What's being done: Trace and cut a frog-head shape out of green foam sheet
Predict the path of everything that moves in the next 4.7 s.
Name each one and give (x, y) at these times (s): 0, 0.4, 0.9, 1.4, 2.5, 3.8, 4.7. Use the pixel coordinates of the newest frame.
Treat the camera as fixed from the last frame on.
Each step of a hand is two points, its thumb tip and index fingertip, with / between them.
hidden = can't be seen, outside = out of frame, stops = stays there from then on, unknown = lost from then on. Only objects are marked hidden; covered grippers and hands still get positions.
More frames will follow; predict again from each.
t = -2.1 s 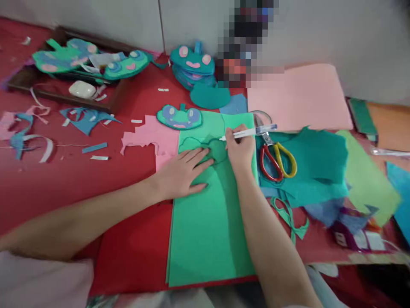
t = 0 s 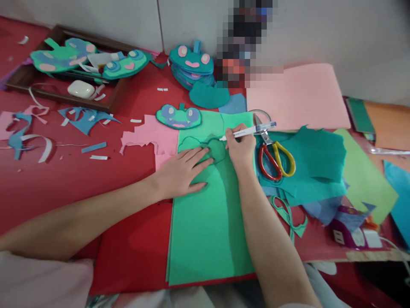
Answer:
white pen with blue end: (248, 131) (246, 132) (249, 131) (250, 130) (251, 130) (255, 145) (255, 143)
right hand: (227, 127)/(232, 138) (226, 128)/(230, 138) (229, 127)/(233, 138) (231, 129)/(236, 140) (232, 132)/(237, 142) (234, 132)/(238, 146) (234, 134)/(238, 147)

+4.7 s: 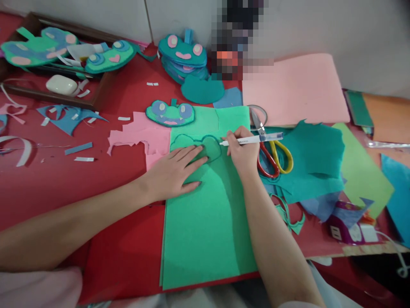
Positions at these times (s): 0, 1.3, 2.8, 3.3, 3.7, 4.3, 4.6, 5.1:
white pen with blue end: (251, 139) (253, 138) (251, 136) (248, 137) (249, 138) (252, 145) (251, 163) (249, 165)
left hand: (199, 183)/(207, 159) (199, 183)/(207, 159) (199, 183)/(207, 159) (199, 183)/(207, 159) (200, 183)/(207, 160) (199, 183)/(213, 167) stops
right hand: (229, 131)/(234, 144) (230, 132)/(235, 144) (228, 137)/(237, 147) (225, 139)/(235, 149) (224, 138)/(234, 150) (235, 131)/(232, 148) (231, 150)/(231, 154) (224, 154)/(230, 165)

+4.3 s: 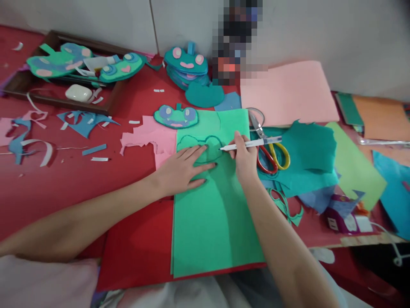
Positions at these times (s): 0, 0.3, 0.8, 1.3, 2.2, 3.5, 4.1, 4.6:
white pen with blue end: (250, 144) (250, 160) (248, 161) (244, 161) (249, 162) (250, 161) (245, 162) (241, 164)
right hand: (235, 131)/(233, 147) (232, 148)/(232, 152) (226, 152)/(231, 162) (223, 153)/(228, 163) (229, 151)/(233, 162) (232, 149)/(236, 159) (224, 153)/(228, 164) (219, 156)/(225, 166)

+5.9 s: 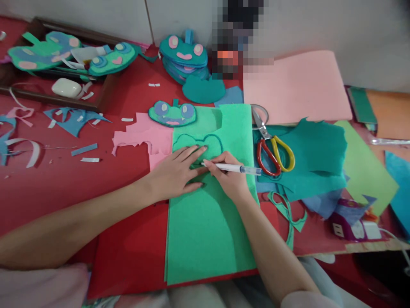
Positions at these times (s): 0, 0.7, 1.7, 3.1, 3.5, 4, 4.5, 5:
white pen with blue end: (231, 168) (248, 155) (240, 147) (224, 153) (223, 153) (227, 150) (229, 150) (234, 147)
left hand: (201, 184)/(208, 167) (199, 190)/(216, 184) (208, 209)/(219, 189) (206, 205)/(215, 185) stops
right hand: (205, 164)/(212, 167) (234, 143)/(233, 152) (222, 131)/(221, 143) (201, 151)/(210, 162) (200, 150)/(210, 162) (206, 150)/(216, 160) (209, 150)/(218, 159) (213, 147)/(223, 158)

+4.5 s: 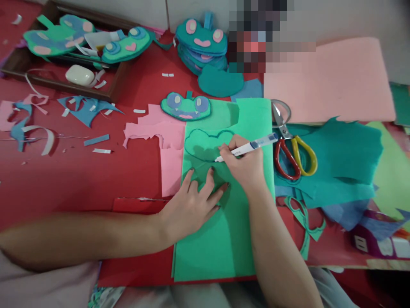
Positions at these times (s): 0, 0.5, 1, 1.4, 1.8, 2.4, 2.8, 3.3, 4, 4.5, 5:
white pen with blue end: (246, 148) (252, 145) (248, 149) (247, 148) (252, 145) (242, 153) (234, 156) (230, 157) (233, 157) (239, 154) (258, 148)
right hand: (223, 147)/(233, 158) (228, 144)/(238, 157) (223, 144)/(231, 158) (223, 145)/(233, 157) (229, 143)/(239, 156) (218, 142)/(224, 158) (210, 147)/(216, 161) (207, 149)/(213, 161) (211, 148)/(219, 162) (217, 147)/(225, 161) (237, 135)/(238, 149)

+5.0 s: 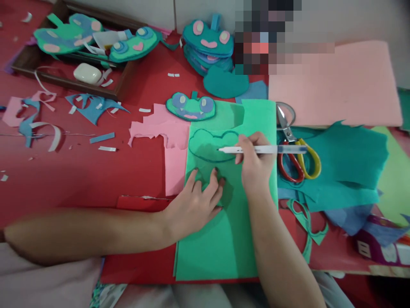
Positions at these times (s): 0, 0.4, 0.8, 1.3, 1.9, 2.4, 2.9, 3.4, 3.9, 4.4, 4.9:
white pen with blue end: (263, 150) (265, 149) (231, 137) (231, 141) (227, 141) (226, 141) (226, 142) (226, 140) stops
left hand: (220, 206)/(223, 181) (219, 206)/(219, 180) (219, 205)/(219, 181) (219, 205)/(218, 181) (220, 205)/(218, 183) (220, 205)/(218, 184) (220, 205)/(217, 183) (211, 203)/(200, 171) stops
right hand: (242, 136)/(242, 150) (253, 128)/(237, 135) (202, 126)/(207, 146) (200, 136)/(211, 151) stops

